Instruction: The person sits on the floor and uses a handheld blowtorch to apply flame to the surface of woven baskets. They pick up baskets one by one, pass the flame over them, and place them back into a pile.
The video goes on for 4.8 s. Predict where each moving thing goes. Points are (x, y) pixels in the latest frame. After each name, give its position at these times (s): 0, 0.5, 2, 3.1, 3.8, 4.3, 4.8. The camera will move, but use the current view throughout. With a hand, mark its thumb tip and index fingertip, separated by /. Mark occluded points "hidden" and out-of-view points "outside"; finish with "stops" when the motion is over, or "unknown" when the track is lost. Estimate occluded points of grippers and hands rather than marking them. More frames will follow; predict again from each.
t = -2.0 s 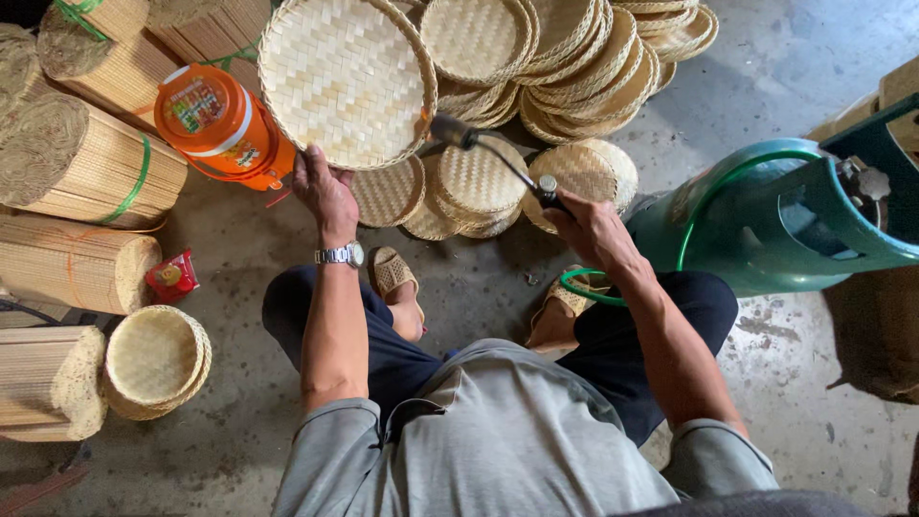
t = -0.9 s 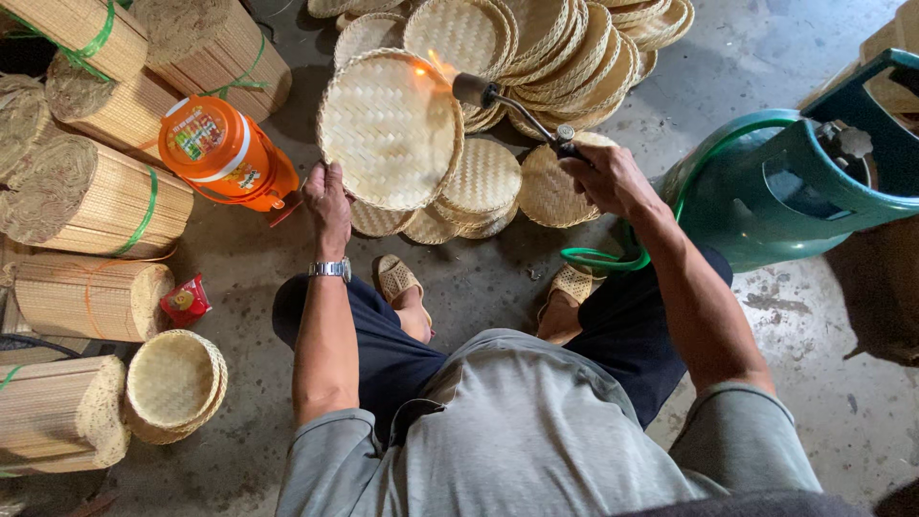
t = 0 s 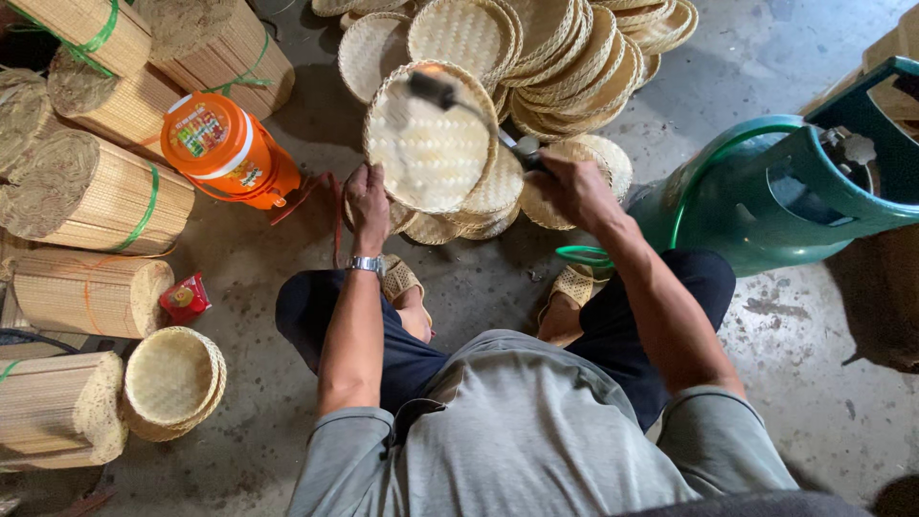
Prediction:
handheld gas blowtorch: (503, 136) (561, 95) (490, 207) (522, 158) (523, 165) (485, 154) (546, 163)
round woven bamboo basket: (429, 136) (458, 131) (359, 129) (382, 140) (401, 146) (441, 190) (402, 226)
left hand: (375, 164)/(384, 164) (414, 196)/(414, 187) (330, 179)/(325, 171) (336, 188)/(335, 177) (359, 183)/(362, 180) (407, 197)/(399, 174) (408, 204)/(401, 217)
right hand: (536, 178)/(537, 182) (537, 157)/(555, 159) (525, 237)/(540, 235) (552, 196)/(567, 207) (547, 202)/(561, 210) (527, 193)/(538, 194) (572, 202)/(581, 218)

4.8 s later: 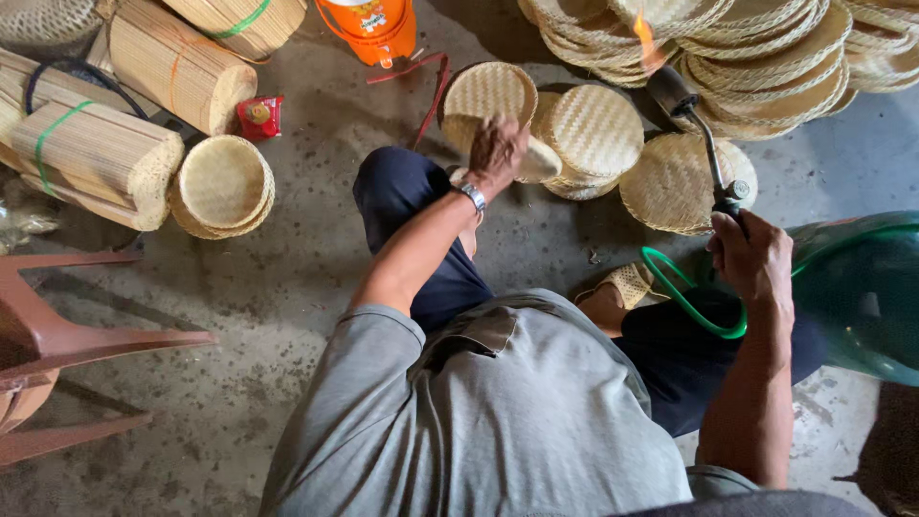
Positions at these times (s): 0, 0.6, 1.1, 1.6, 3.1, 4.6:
handheld gas blowtorch: (714, 161) (668, 139) (657, 177) (621, 174) (686, 113) (794, 76)
round woven bamboo basket: (514, 152) (532, 92) (510, 37) (535, 33) (244, 109) (244, 176)
left hand: (533, 132)/(517, 143) (492, 77)/(497, 80) (444, 45)/(459, 33) (461, 43)/(478, 33) (270, 114)/(213, 97) (604, 124)/(585, 132)
right hand: (716, 216)/(713, 236) (666, 194)/(670, 208) (675, 228)/(681, 233) (661, 223)/(668, 220) (701, 171)/(698, 197) (780, 139)/(773, 149)

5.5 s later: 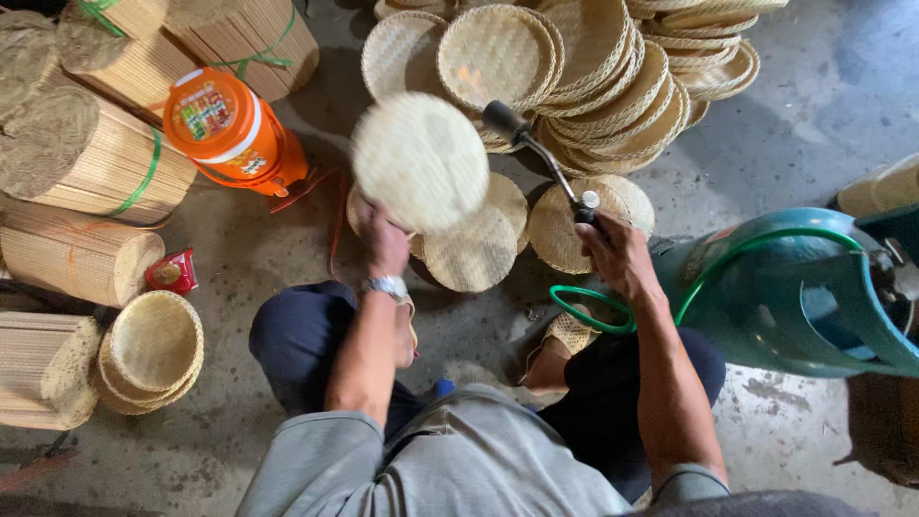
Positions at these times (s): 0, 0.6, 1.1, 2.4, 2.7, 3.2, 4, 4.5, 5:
handheld gas blowtorch: (561, 177) (524, 230) (556, 229) (513, 220) (528, 253) (503, 197) (577, 165) (526, 174) (462, 220)
round woven bamboo basket: (419, 161) (325, 120) (345, 129) (406, 144) (356, 121) (387, 154) (490, 244) (443, 195) (404, 180)
left hand: (379, 199)/(372, 178) (263, 174)/(260, 156) (256, 169)/(257, 142) (333, 165)/(340, 153) (295, 164)/(296, 137) (395, 215)/(397, 211) (385, 234)/(391, 220) (371, 231)/(373, 242) (340, 220)/(339, 217)
right hand: (579, 227)/(587, 241) (550, 285)/(560, 291) (583, 282)/(589, 302) (549, 274)/(560, 282) (560, 297)/(570, 297) (513, 261)/(536, 267) (565, 240)/(578, 239) (545, 245)/(553, 243) (495, 276)/(503, 267)

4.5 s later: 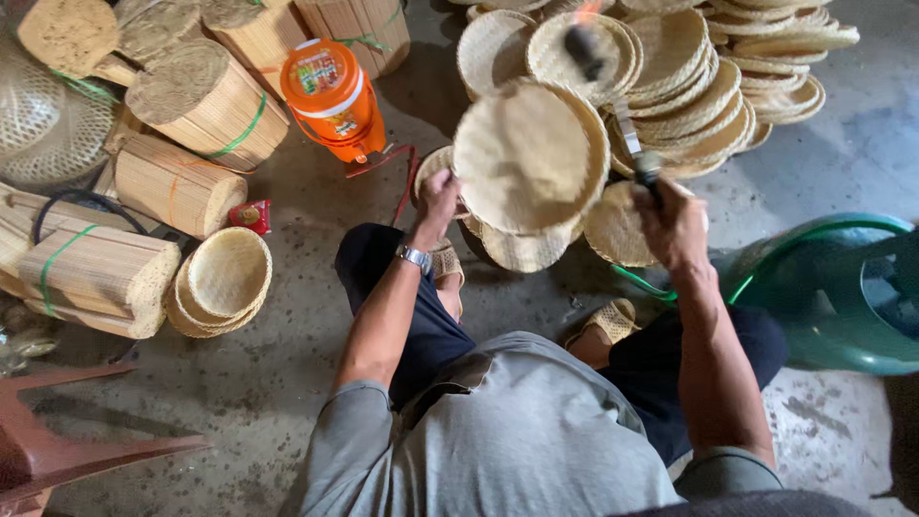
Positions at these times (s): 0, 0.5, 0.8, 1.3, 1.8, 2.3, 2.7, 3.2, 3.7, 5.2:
handheld gas blowtorch: (625, 126) (568, 152) (592, 140) (618, 170) (581, 210) (600, 195) (636, 152) (623, 122) (667, 103) (590, 194)
round woven bamboo basket: (530, 157) (499, 134) (496, 133) (477, 105) (448, 80) (450, 80) (468, 98) (498, 106) (545, 139) (454, 108)
left hand: (463, 178)/(462, 188) (443, 159)/(441, 158) (438, 158)/(435, 158) (426, 153)/(431, 147) (419, 144)/(417, 129) (419, 146)/(416, 131) (424, 150)/(426, 141) (454, 165)/(459, 158) (517, 214)/(515, 204) (412, 156)/(410, 150)
right hand: (633, 192)/(637, 195) (590, 205)/(597, 200) (611, 197)/(624, 199) (633, 228)/(639, 232) (607, 254)/(616, 263) (621, 237)/(627, 255) (650, 197)/(652, 220) (620, 184)/(622, 192) (622, 160)/(644, 162) (616, 238)/(626, 246)

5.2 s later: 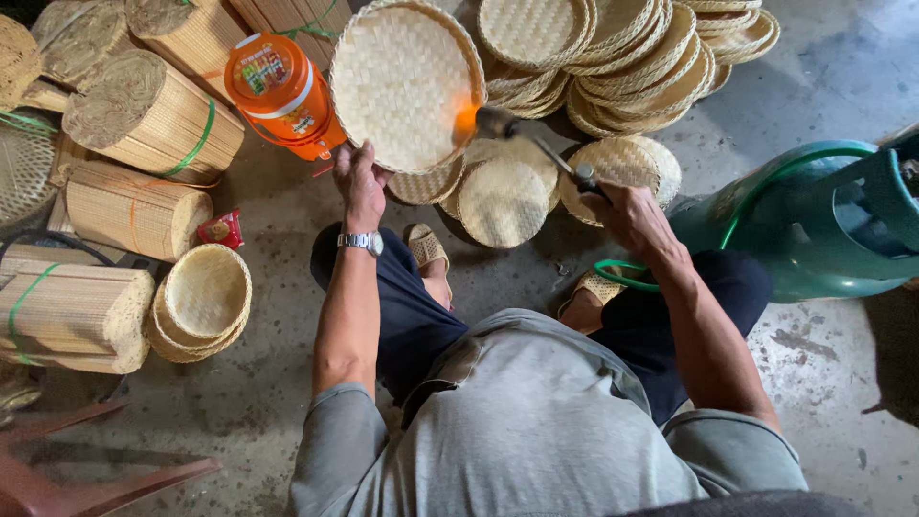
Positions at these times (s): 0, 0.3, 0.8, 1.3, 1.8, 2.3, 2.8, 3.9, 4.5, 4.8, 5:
handheld gas blowtorch: (556, 157) (571, 140) (512, 114) (600, 53) (627, 69) (650, 66) (660, 76) (574, 140) (582, 151) (593, 139) (596, 110)
round woven bamboo basket: (406, 86) (412, 90) (469, 109) (207, 179) (212, 276) stops
round woven bamboo basket: (503, 203) (503, 203) (503, 203) (503, 203) (503, 203) (503, 203) (511, 195) (402, 56) (398, 56) (411, 69) (434, 91)
left hand: (368, 141)/(365, 135) (371, 142)/(366, 129) (415, 144)/(411, 131) (218, 226)/(205, 258) (437, 162)/(424, 152) (490, 215)/(469, 215) (488, 208)/(481, 218) (344, 98)/(337, 78) (329, 91)/(321, 70) (338, 94)/(339, 74) (367, 98)/(373, 100)
right hand: (587, 198)/(599, 204) (597, 185)/(608, 199) (562, 145)/(559, 145) (625, 113)/(625, 138) (640, 119)/(640, 143) (660, 126)/(651, 148) (670, 136)/(661, 155) (602, 185)/(611, 208) (618, 190)/(626, 217) (626, 176)/(632, 207) (620, 152)/(622, 179)

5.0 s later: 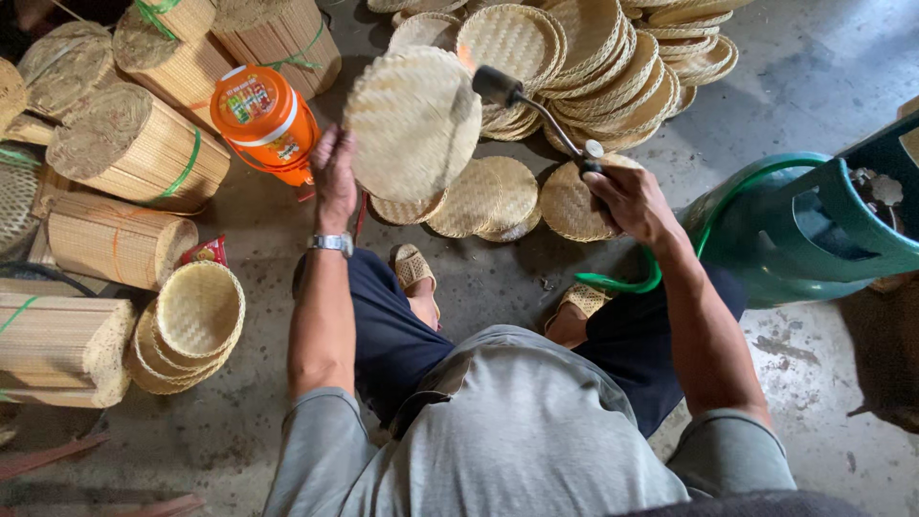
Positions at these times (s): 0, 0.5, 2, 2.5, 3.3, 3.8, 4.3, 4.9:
handheld gas blowtorch: (563, 136) (529, 188) (613, 93) (589, 76) (549, 48) (534, 90) (533, 105) (506, 137)
round woven bamboo basket: (412, 124) (407, 99) hidden hidden (434, 106) (346, 95) (307, 83) (326, 66)
right hand: (588, 174)/(591, 199) (570, 217)/(579, 224) (583, 109)/(590, 124) unknown

